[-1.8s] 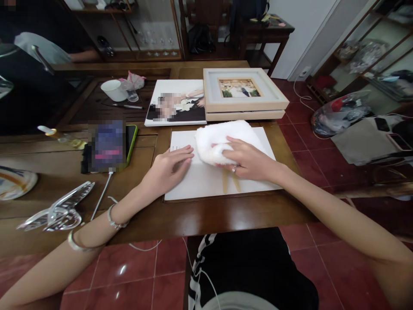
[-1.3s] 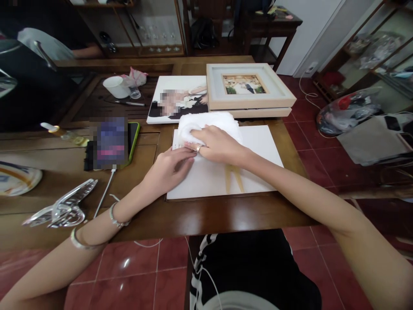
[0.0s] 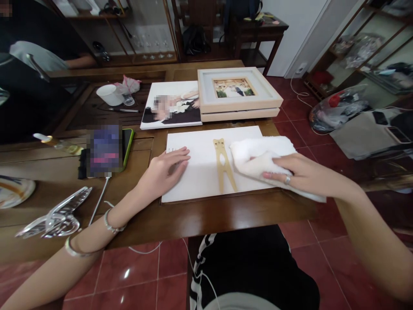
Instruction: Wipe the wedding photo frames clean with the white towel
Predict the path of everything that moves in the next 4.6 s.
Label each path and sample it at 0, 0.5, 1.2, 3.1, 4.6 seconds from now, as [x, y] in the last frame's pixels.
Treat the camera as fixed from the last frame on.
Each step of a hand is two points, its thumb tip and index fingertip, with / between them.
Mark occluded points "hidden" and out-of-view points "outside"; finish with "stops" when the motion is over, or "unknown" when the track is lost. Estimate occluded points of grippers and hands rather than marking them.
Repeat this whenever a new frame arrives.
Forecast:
white towel: [268, 158] [256, 139] [258, 151] hidden [269, 162]
left hand: [187, 164]/[193, 160] [188, 164]/[192, 160] [187, 165]/[192, 160] [184, 158]/[190, 153] [176, 146]/[174, 134]
right hand: [263, 176]/[282, 181] [242, 153]/[265, 158] [240, 153]/[258, 159] unknown

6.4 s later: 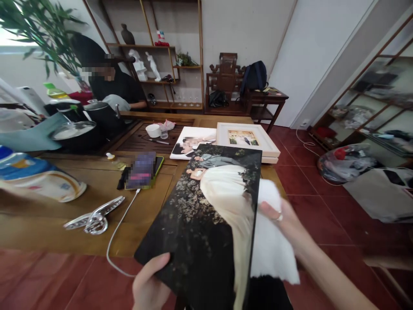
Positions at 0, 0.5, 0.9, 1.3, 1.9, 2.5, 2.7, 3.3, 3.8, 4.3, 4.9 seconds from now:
white towel: [272, 234] [258, 193] [263, 207] stops
dark wedding photo panel with white back: [210, 220] [195, 212] [184, 208] [176, 204] [178, 178] [182, 166] [177, 163] [182, 160] hidden hidden hidden
white wedding photo panel: [195, 140] [195, 140] [195, 140] [193, 142] [188, 133] [182, 139] [185, 144] [190, 141] [191, 139] [197, 140] [197, 140]
right hand: [261, 197]/[256, 193] [247, 210]/[246, 210] [201, 158]/[190, 142] [199, 157]/[187, 149] [205, 134]/[193, 132] [193, 149]/[185, 144] [193, 154]/[186, 149] [200, 157]/[191, 148] [199, 153]/[196, 146] [269, 141]/[273, 135] [268, 144]/[272, 142]

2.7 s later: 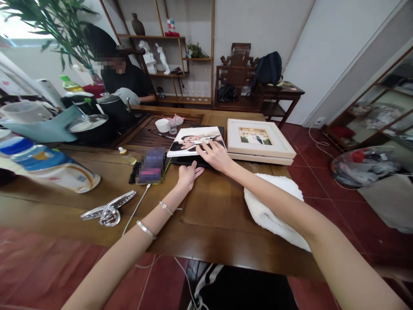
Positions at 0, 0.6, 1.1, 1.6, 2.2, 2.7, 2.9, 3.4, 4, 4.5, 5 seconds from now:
white towel: [276, 211] [276, 211] [276, 211] [276, 211] [276, 211] [276, 211] [283, 216] [275, 194] [273, 187] stops
white wedding photo panel: [197, 141] [202, 138] [203, 136] [209, 138] stops
light wooden wedding photo frame: [257, 137] [257, 137] [257, 137] [256, 137] [258, 136] [253, 124] [232, 155] [187, 222] [237, 209] stops
left hand: [198, 160]/[192, 163] [202, 156]/[202, 152] [199, 154]/[203, 152] [205, 153]/[208, 158] [234, 136]/[233, 135] [217, 135]/[221, 131] unknown
right hand: [204, 151]/[197, 146] [210, 155]/[202, 145] [209, 151]/[206, 143] [284, 140]/[289, 135] [283, 144]/[287, 142] [309, 143]/[303, 148] [303, 226]/[299, 206] [285, 213]/[271, 200] [298, 215]/[279, 215] [282, 214]/[265, 207] [283, 214]/[267, 208]

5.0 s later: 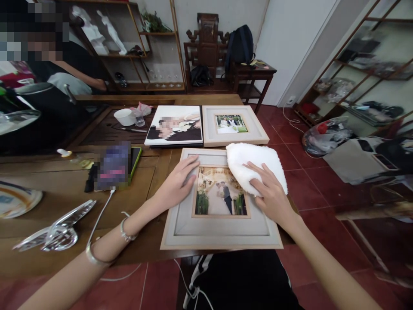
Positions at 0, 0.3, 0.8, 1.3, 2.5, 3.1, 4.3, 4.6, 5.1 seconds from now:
white towel: [256, 169] [265, 149] [248, 157] [247, 151] [248, 150] [262, 214] [257, 217] [251, 186] [247, 155]
left hand: [196, 175]/[202, 164] [191, 176]/[196, 165] [196, 183]/[200, 170] [188, 179]/[199, 167] [196, 180]/[202, 167] stops
right hand: [263, 191]/[247, 189] [266, 175]/[257, 183] [247, 173]/[230, 167] [246, 169]/[230, 162] [244, 169]/[229, 159] [262, 245]/[236, 236] [246, 256]/[233, 250] [243, 214]/[225, 204] [237, 173]/[224, 163]

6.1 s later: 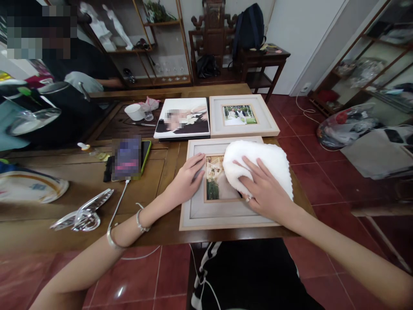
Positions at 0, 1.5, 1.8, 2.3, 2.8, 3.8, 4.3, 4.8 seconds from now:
white towel: [258, 170] [252, 151] [244, 154] [253, 213] [248, 148] [244, 185] [233, 163] [249, 222]
right hand: [247, 190]/[234, 180] [242, 171]/[228, 159] [237, 172]/[220, 166] [259, 246]/[229, 244] [241, 167]/[223, 158] [241, 212]/[218, 205] [228, 184]/[210, 181] [262, 256]/[233, 263]

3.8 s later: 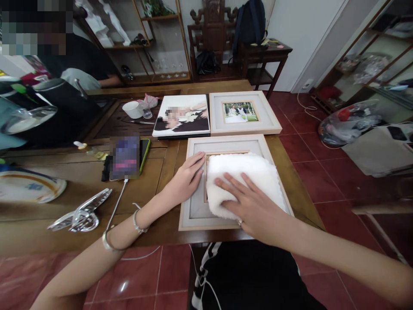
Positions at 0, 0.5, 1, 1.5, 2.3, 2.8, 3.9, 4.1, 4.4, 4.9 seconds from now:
white towel: [245, 184] [233, 162] [250, 222] [251, 161] [257, 202] [249, 167] [264, 136] [275, 117] [256, 139] [269, 174]
right hand: [242, 212]/[219, 204] [228, 184]/[210, 180] [263, 257]/[234, 265] [253, 185]/[226, 176] [265, 233]/[237, 235] [261, 182]/[231, 179] [275, 150]/[254, 147] [281, 144]/[263, 138] [258, 161]/[242, 155] [274, 203]/[251, 197]

